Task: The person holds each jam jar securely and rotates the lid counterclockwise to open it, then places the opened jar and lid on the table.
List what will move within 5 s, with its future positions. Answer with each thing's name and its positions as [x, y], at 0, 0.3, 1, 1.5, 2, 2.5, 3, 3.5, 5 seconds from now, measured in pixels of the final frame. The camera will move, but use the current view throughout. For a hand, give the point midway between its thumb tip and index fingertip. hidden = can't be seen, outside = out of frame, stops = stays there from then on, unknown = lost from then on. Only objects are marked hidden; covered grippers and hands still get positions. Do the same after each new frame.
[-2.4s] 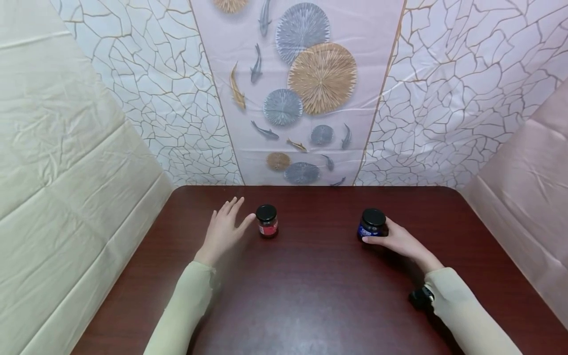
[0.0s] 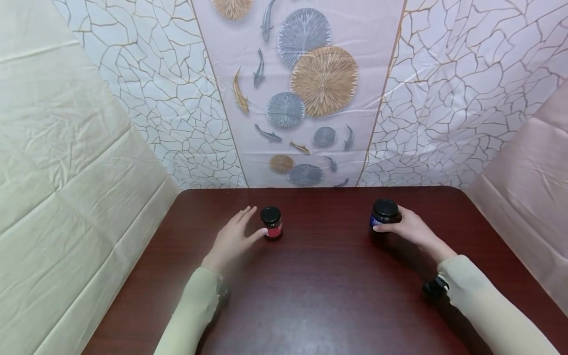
blue-labelled jam jar with black lid: [384, 216] [388, 208] [400, 188] [406, 176] [411, 170] [402, 166] [386, 162] [363, 161] [336, 185]
right hand: [382, 216] [386, 207] [397, 190] [401, 178] [403, 171] [395, 167] [379, 165] [359, 165] [333, 189]

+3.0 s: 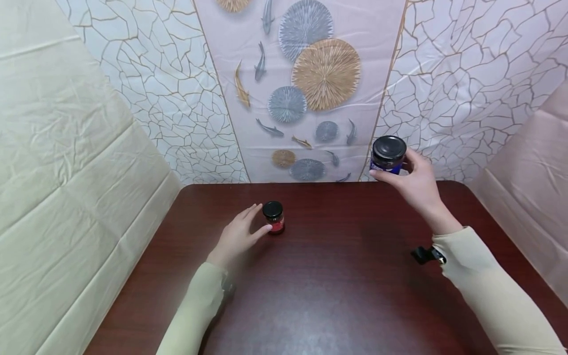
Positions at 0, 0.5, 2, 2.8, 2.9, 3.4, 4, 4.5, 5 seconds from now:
blue-labelled jam jar with black lid: [388, 157] [365, 156] [337, 180] [334, 184] [333, 185] [331, 187] [326, 189] [326, 193] [324, 202]
right hand: [381, 159] [361, 160] [335, 185] [332, 188] [331, 189] [330, 190] [324, 192] [324, 199] [322, 207]

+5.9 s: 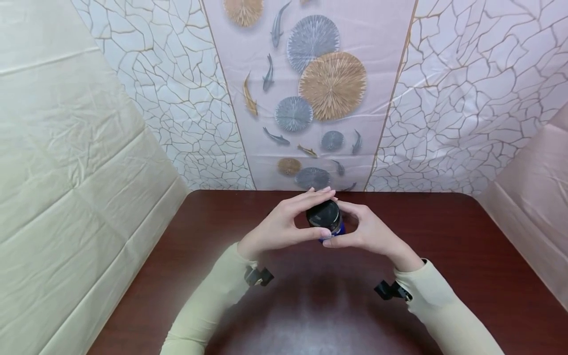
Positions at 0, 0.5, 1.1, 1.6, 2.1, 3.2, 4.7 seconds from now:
blue-labelled jam jar with black lid: [327, 218] [325, 214] [322, 207] [319, 200] [321, 199] [327, 203] [322, 208]
left hand: [335, 214] [333, 210] [331, 202] [327, 193] [328, 192] [334, 193] [335, 198]
right hand: [326, 223] [326, 220] [322, 211] [319, 202] [322, 199] [325, 207] [320, 211]

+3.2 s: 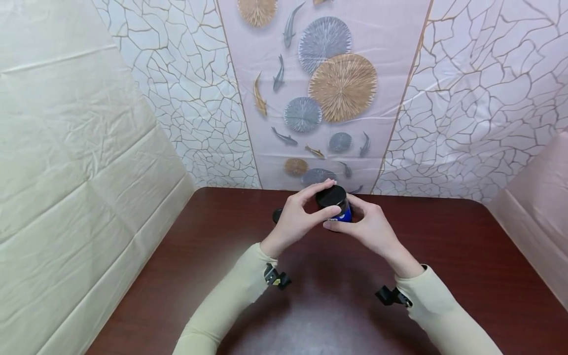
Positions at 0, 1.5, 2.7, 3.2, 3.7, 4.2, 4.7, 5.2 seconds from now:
blue-labelled jam jar with black lid: [334, 204] [329, 209] [335, 204] [333, 208] [326, 218] [327, 217] [333, 214] [335, 212]
left hand: [341, 194] [342, 199] [331, 199] [329, 199] [334, 207] [338, 206] [335, 205] [331, 208]
right hand: [332, 207] [327, 212] [334, 205] [332, 212] [325, 225] [327, 223] [333, 219] [335, 218]

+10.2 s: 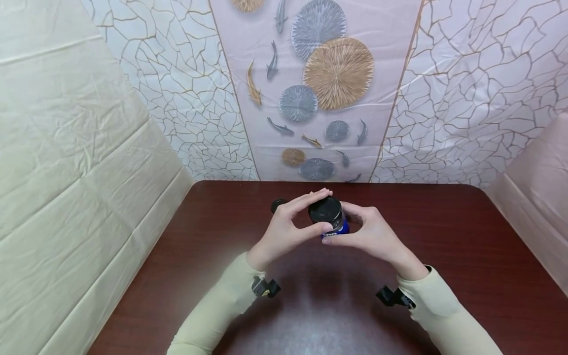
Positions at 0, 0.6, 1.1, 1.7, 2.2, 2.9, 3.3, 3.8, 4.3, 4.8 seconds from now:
left hand: [334, 209] [331, 206] [332, 208] [334, 205] [335, 211] [337, 208] [336, 210] [335, 211] [337, 209] [332, 226]

